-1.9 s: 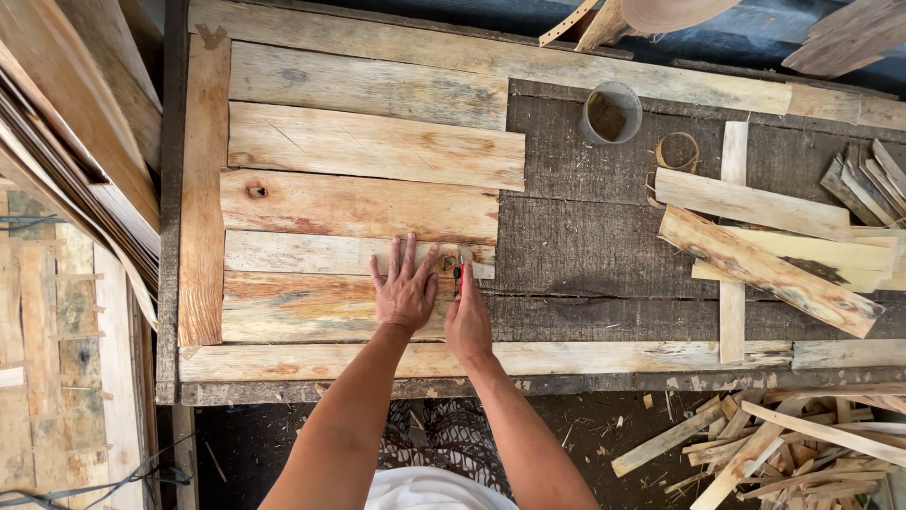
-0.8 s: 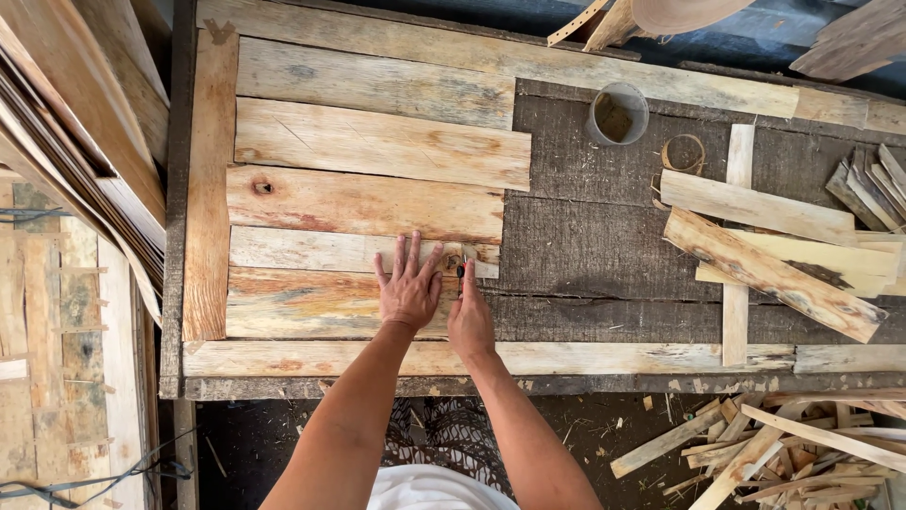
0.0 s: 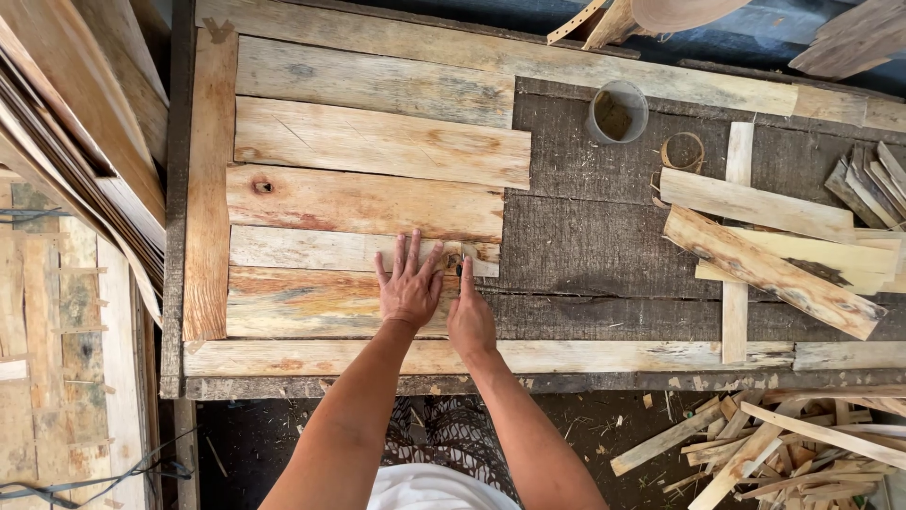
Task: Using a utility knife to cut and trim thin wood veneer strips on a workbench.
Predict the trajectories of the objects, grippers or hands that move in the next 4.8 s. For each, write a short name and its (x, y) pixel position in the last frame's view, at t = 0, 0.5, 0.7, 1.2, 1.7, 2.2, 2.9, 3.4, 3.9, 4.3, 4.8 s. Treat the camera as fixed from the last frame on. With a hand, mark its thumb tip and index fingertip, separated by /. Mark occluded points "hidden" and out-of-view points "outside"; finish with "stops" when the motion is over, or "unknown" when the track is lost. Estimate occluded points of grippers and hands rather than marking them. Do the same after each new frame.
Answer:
red utility knife: (462, 269) (461, 270) (460, 272) (458, 287) (461, 289) (475, 287) (469, 298) (470, 281) stops
right hand: (455, 298)/(474, 258) (455, 299)/(474, 258) (454, 300)/(474, 259) (452, 314)/(473, 272) (456, 318)/(474, 279) (470, 307)/(490, 275) (463, 320)/(482, 286) (467, 304)/(484, 268) stops

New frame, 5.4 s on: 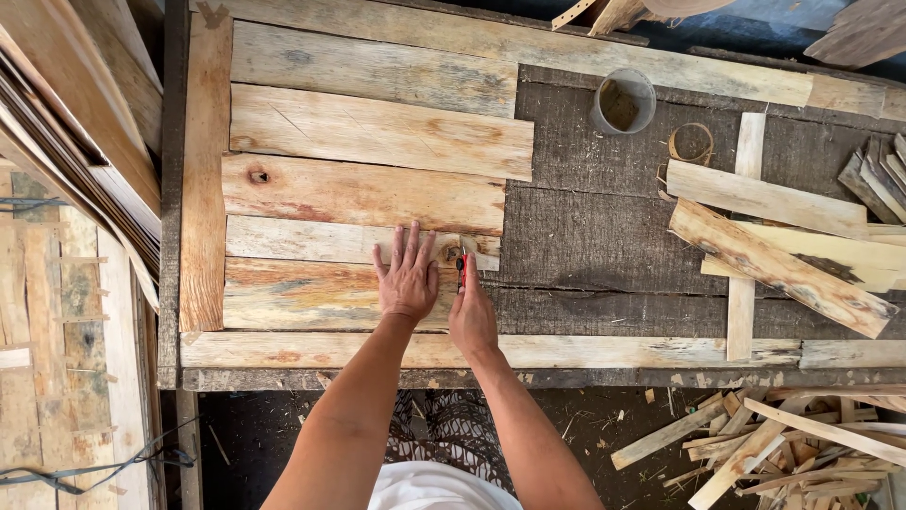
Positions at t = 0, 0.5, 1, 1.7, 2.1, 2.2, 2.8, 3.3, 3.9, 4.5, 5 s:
red utility knife: (463, 268) (498, 271) (476, 272) (446, 268) (445, 267) (444, 265) (443, 263) (443, 264) (440, 266) (439, 286) (499, 263)
left hand: (432, 263)/(430, 230) (422, 262)/(425, 234) (414, 275)/(417, 242) (420, 277)/(424, 245) stops
right hand: (459, 291)/(477, 253) (493, 288)/(513, 260) (477, 295)/(490, 256) (442, 294)/(459, 256) (440, 292)/(457, 255) (440, 289)/(458, 254) (439, 292)/(457, 251) (439, 291)/(457, 249) (436, 293)/(455, 250) (434, 316)/(456, 275) (487, 283)/(512, 257)

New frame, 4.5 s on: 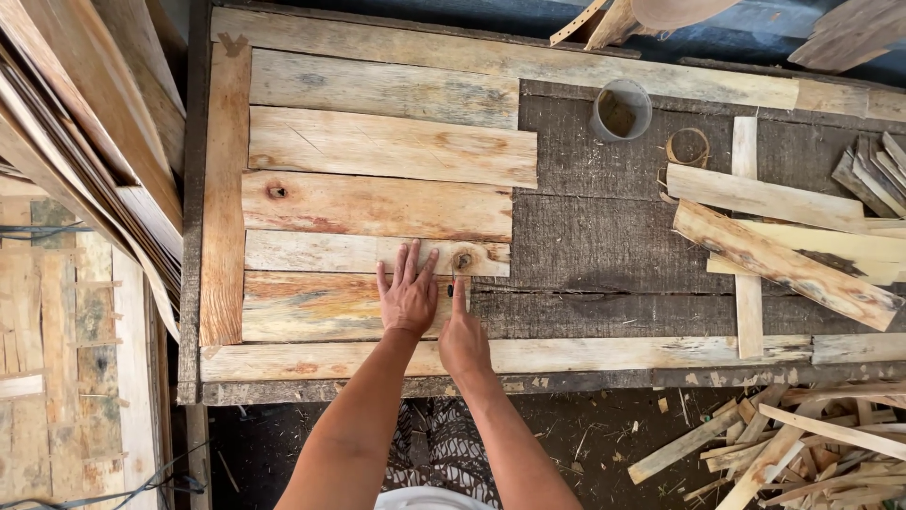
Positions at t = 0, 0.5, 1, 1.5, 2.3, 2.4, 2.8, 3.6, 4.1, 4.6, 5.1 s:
red utility knife: (452, 290) (508, 265) (486, 272) (454, 268) (452, 267) (452, 267) (452, 267) (450, 267) (448, 278) (446, 286) (452, 294)
right hand: (447, 320)/(467, 278) (498, 285)/(520, 259) (480, 290)/(504, 256) (453, 291)/(466, 257) (452, 289)/(465, 256) (452, 289)/(465, 256) (452, 289)/(465, 256) (447, 290)/(465, 256) (444, 304)/(464, 263) (443, 314)/(461, 274) (451, 319)/(466, 279)

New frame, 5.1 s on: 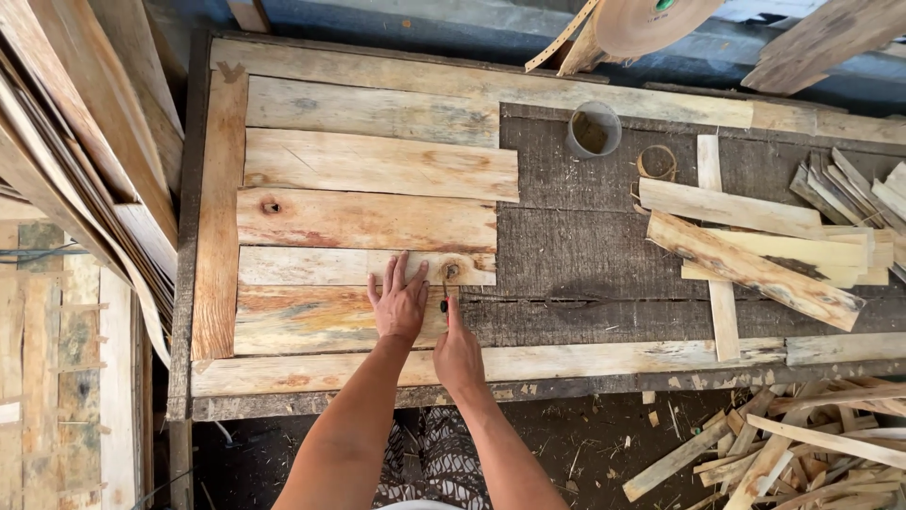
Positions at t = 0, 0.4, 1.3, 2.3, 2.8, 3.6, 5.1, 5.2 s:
red utility knife: (444, 306) (444, 280) (443, 276) (440, 298) (441, 307) (443, 278) (463, 301) (464, 302)
right hand: (445, 330)/(457, 291) (446, 304)/(458, 265) (443, 298)/(457, 261) (440, 322)/(453, 284) (443, 331)/(454, 295) (443, 298)/(455, 261) (462, 317)/(455, 316) (463, 318)/(457, 313)

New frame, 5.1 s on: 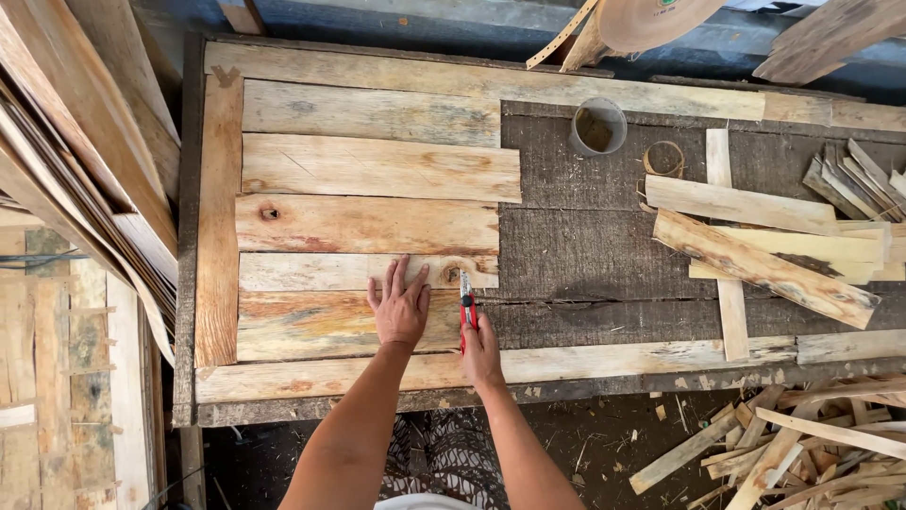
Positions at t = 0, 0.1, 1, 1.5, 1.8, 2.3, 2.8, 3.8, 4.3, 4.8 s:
red utility knife: (467, 306) (468, 307) (465, 318) (463, 323) (466, 322) (466, 322) (465, 320) (464, 317) (467, 313) (451, 296)
left hand: (426, 287)/(426, 267) (427, 288)/(425, 267) (455, 314)/(460, 321) (454, 315)/(461, 323) (456, 315)/(462, 324) (454, 313)/(460, 321) (456, 313)/(461, 320) (456, 310)/(460, 317) (458, 305)/(464, 313) (415, 301)/(410, 273)
right hand: (466, 323)/(460, 322) (468, 324)/(461, 319) (460, 335)/(477, 322) (467, 337)/(469, 322) (463, 337)/(472, 322) (464, 337)/(472, 323) (463, 335)/(476, 323) (465, 335)/(470, 321) (465, 329)/(475, 314) (450, 313)/(456, 281)

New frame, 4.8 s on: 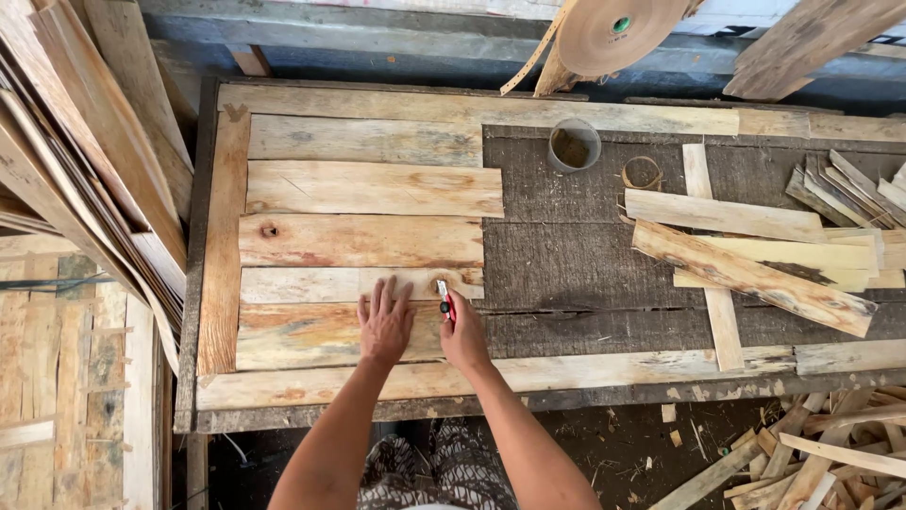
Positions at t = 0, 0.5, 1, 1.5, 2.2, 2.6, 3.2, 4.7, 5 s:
red utility knife: (446, 303) (433, 288) (429, 287) (430, 305) (428, 290) (428, 286) (444, 313) (524, 296) (523, 293)
short veneer piece with a knot: (456, 283) (456, 283) (456, 283) (456, 283) (456, 283) (456, 283) (456, 283) (482, 294) (479, 296)
right hand: (445, 320)/(450, 289) (432, 305)/(442, 270) (428, 304)/(439, 268) (426, 327)/(439, 290) (427, 306)/(437, 272) (427, 302)/(438, 268) (435, 318)/(450, 296) (511, 289)/(510, 292) (508, 290)/(509, 290)

